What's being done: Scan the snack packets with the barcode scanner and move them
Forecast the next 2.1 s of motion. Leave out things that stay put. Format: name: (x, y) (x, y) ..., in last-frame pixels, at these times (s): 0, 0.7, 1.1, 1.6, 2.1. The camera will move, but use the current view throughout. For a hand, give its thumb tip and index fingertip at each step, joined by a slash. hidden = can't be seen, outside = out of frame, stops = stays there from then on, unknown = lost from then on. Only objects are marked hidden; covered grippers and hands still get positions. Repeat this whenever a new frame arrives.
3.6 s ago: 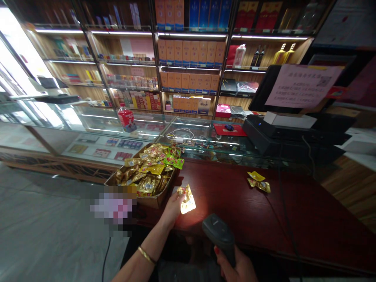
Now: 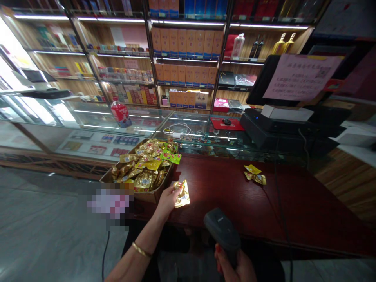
gold snack packet: (181, 193) (183, 196) (185, 195) (186, 197) (190, 199)
left hand: (183, 187)/(184, 188) (186, 188)/(186, 190) (187, 188)/(187, 190) (188, 190)/(189, 191) (191, 191)/(191, 194)

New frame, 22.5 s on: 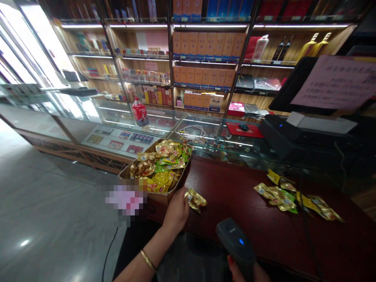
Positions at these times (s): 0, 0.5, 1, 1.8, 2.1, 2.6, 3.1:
black handheld barcode scanner: hidden hidden hidden (263, 260) (243, 242) (234, 245) (235, 244)
gold snack packet: (196, 200) (200, 204) (197, 203) (276, 215) stops
left hand: (188, 201)/(191, 188) (194, 203)/(198, 193) (192, 199)/(198, 191) (248, 205)/(250, 192) (177, 178)/(179, 173) (165, 173)/(168, 175) unknown

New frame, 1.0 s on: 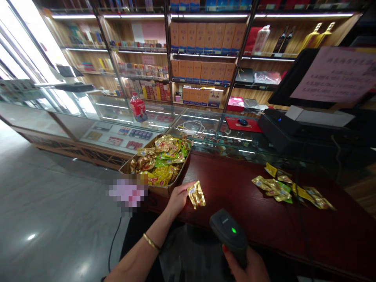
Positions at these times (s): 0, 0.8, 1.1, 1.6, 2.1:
black handheld barcode scanner: hidden (258, 244) (239, 229) (230, 231) (232, 230)
gold snack packet: (196, 194) (271, 204) stops
left hand: (191, 191)/(197, 183) (244, 195)/(247, 183) (177, 171)/(178, 167) (165, 166)/(167, 169) unknown

